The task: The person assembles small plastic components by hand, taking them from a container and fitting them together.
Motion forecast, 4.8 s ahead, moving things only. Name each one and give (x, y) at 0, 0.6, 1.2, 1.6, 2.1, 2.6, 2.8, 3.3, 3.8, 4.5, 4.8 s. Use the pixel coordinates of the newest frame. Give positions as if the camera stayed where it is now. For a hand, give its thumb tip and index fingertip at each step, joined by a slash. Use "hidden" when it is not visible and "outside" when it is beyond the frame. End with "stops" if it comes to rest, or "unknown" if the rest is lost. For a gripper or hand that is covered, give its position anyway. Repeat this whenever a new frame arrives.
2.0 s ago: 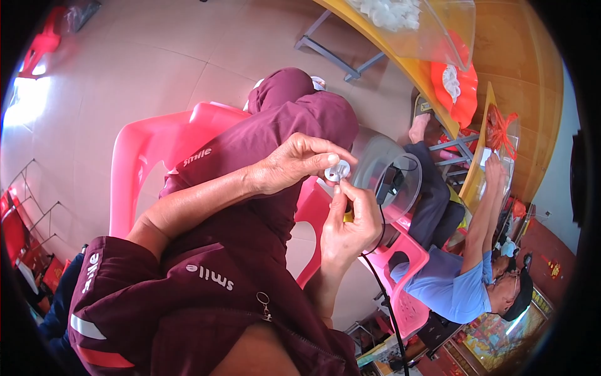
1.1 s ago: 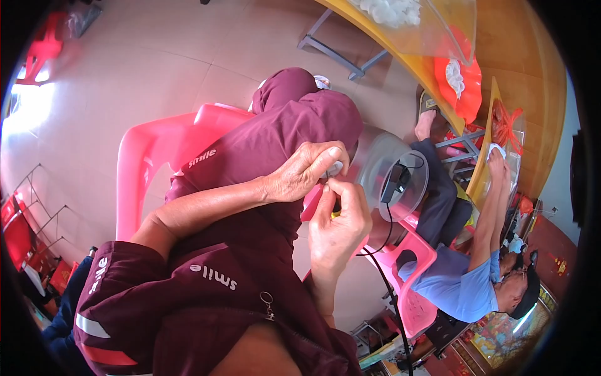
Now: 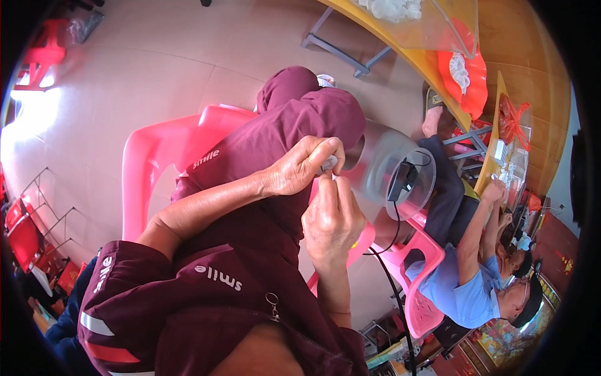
small round white plastic component: (329, 163) (327, 159) (331, 166) (331, 170) (332, 161) (345, 168) (349, 168) (352, 164) (349, 160) (348, 165) (348, 168)
yellow-handled metal hand tool: hidden (343, 200) (339, 200) (341, 204) (344, 210) (361, 215) (363, 214) (366, 210) (371, 208) (364, 202) (361, 201)
left hand: (336, 137)/(333, 170) (334, 127)/(343, 166) (341, 140)/(341, 171) (339, 146)/(335, 174) (340, 129)/(348, 172) (342, 141)/(363, 159) (341, 148)/(364, 156) (340, 154)/(364, 151) (339, 145)/(362, 149) (344, 156)/(364, 156) (347, 164)/(364, 163)
right hand: (329, 186)/(325, 179) (338, 180)/(342, 172) (331, 180)/(334, 175) (329, 185)/(328, 178) (335, 188)/(341, 182) (358, 194)/(364, 188) (359, 193)/(365, 186) (360, 187)/(366, 180) (368, 184)/(374, 177) (360, 186)/(361, 179) (359, 185)/(357, 180)

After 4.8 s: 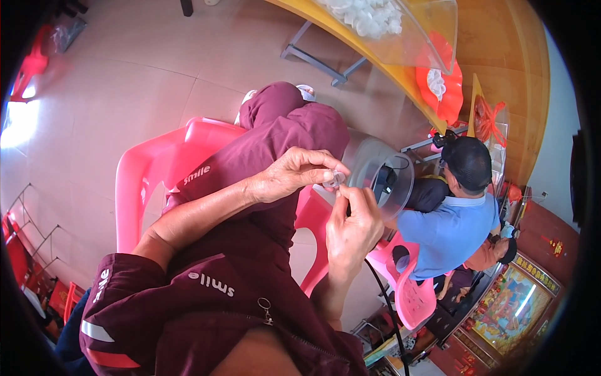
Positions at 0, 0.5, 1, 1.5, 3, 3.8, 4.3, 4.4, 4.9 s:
yellow-handled metal hand tool: (347, 209) (347, 209) (347, 210) (343, 207) (355, 213) (348, 209) (347, 206) (349, 213) (361, 249)
left hand: (333, 176)/(349, 173) (333, 174)/(346, 173) (331, 163)/(347, 173) (330, 171)/(345, 176) (324, 166)/(344, 163) (326, 172)/(345, 166) (329, 178)/(347, 166) (329, 181)/(348, 166) (330, 184)/(347, 168)

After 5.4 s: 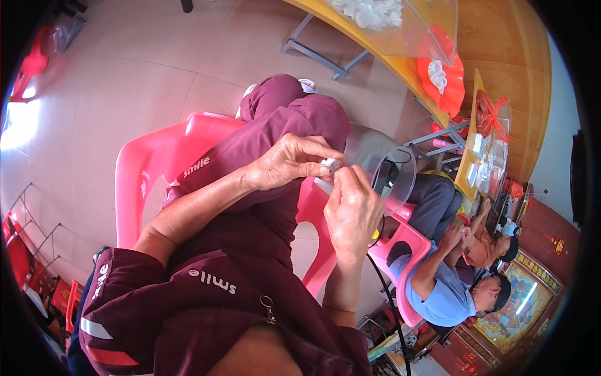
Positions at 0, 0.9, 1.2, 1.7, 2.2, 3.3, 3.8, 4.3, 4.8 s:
small round white plastic component: (330, 165) (333, 166) (334, 167) (331, 168) (324, 175) (348, 161) (374, 180) (370, 178) (364, 171)
yellow-handled metal hand tool: (373, 231) (353, 201) (359, 208) (367, 219) (375, 230) (372, 181) (380, 210) (374, 207) (368, 199)
right hand: (340, 178)/(342, 181) (347, 179)/(348, 180) (343, 181)/(344, 178) (337, 183)/(337, 185) (336, 185)/(339, 193) (363, 174)/(366, 167) (383, 182)/(385, 176) (381, 181)/(382, 174) (371, 172)/(375, 167)

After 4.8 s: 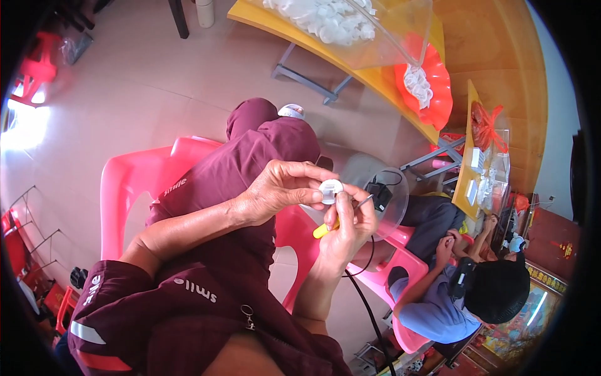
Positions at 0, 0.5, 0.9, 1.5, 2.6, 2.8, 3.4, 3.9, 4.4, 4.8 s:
small round white plastic component: (331, 191) (330, 193) (325, 189) (302, 173) (296, 173) (296, 174) (291, 174) stops
yellow-handled metal hand tool: (337, 221) (335, 220) (332, 222) (335, 199) (302, 213) (301, 215) (300, 210) (302, 211) stops
left hand: (319, 197)/(334, 175) (319, 197)/(333, 177) (314, 184)/(332, 175) (299, 145)/(319, 167) (293, 156)/(300, 167) (292, 156)/(299, 168) (289, 154)/(296, 169) stops
right hand: (340, 192)/(344, 187) (341, 194)/(342, 190) (332, 195)/(338, 191) (330, 199)/(329, 179) (301, 197)/(296, 183) (299, 197)/(295, 186) (294, 197)/(292, 188) (292, 195)/(293, 188) (297, 194)/(294, 192) (298, 190)/(295, 189)

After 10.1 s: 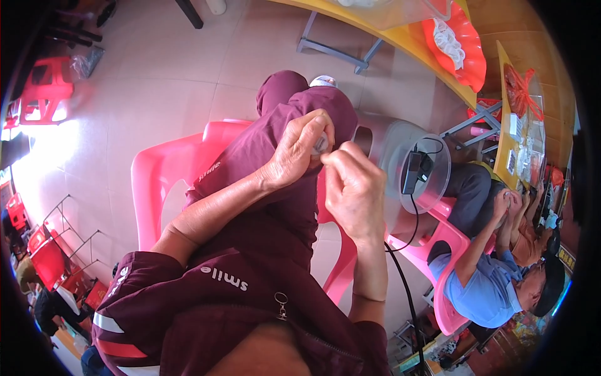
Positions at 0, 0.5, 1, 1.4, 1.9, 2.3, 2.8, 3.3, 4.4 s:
small round white plastic component: (319, 144) (331, 135) (404, 150) (422, 178) (413, 171) (408, 177) (404, 163) (395, 156) (384, 156)
yellow-handled metal hand tool: (359, 179) (364, 178) (368, 188) (367, 195) (361, 195) (361, 196) (368, 191) (382, 190) (392, 194)
left hand: (322, 114)/(329, 140) (329, 105)/(345, 130) (405, 137)/(424, 146) (421, 162)/(441, 174) (407, 158)/(432, 165) (403, 160)/(429, 169) (396, 149)/(421, 154) (385, 145)/(408, 140) (378, 153)/(393, 143)
right hand: (333, 164)/(329, 161) (364, 162)/(369, 156) (381, 157)/(382, 163) (386, 170)/(392, 167) (388, 168)/(386, 163) (390, 163)/(384, 166) (389, 163)/(387, 160) (393, 168)/(400, 163) (388, 173)/(392, 163)

